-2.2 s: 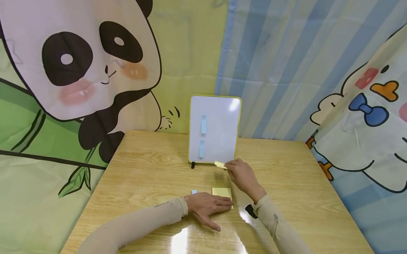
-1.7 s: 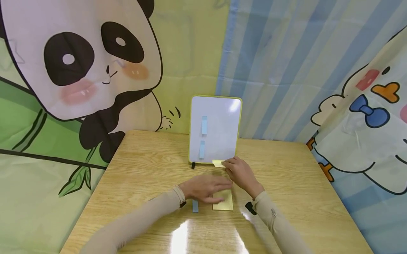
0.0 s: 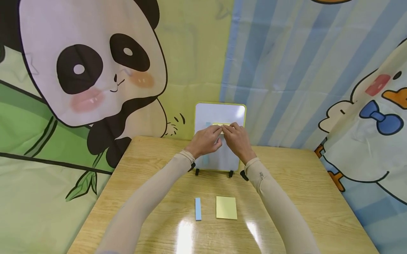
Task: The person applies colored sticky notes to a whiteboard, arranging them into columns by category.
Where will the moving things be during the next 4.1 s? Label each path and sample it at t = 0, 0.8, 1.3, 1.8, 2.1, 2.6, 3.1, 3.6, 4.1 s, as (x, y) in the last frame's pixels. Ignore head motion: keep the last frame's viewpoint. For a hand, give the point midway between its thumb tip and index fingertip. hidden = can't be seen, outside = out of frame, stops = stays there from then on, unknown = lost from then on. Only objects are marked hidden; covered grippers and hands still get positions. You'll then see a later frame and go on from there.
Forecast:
left hand: (219, 134) (221, 133) (221, 134) (221, 137) (220, 143) (222, 138) stops
right hand: (221, 129) (223, 129) (223, 130) (223, 134) (221, 141) (222, 136) (221, 131) stops

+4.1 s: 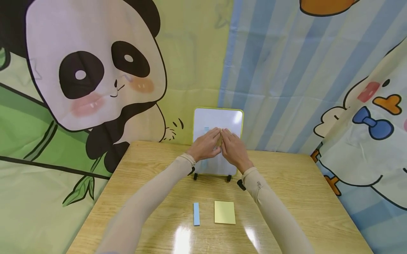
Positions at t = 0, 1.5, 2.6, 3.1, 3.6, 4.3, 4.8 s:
yellow square sticky note: (225, 212) (225, 212) (225, 212) (225, 212) (225, 212) (219, 206) (219, 207)
left hand: (219, 139) (216, 140) (214, 217) (213, 218) (213, 213) (225, 237) (224, 236)
right hand: (220, 136) (224, 135) (218, 218) (219, 219) (219, 215) (220, 212) (220, 205)

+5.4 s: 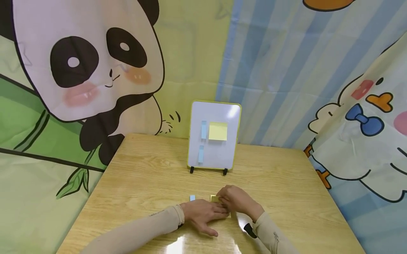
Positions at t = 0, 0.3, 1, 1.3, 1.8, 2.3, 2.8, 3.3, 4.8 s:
yellow square sticky note: (216, 199) (217, 198) (218, 192) (217, 188) (213, 171) (216, 153) stops
left hand: (222, 226) (222, 226) (222, 227) (222, 227) (225, 214) (215, 161) (212, 158) (211, 158) (212, 165)
right hand: (218, 200) (218, 196) (218, 189) (218, 183) (215, 173) (217, 156) (216, 153) (215, 153) (214, 163)

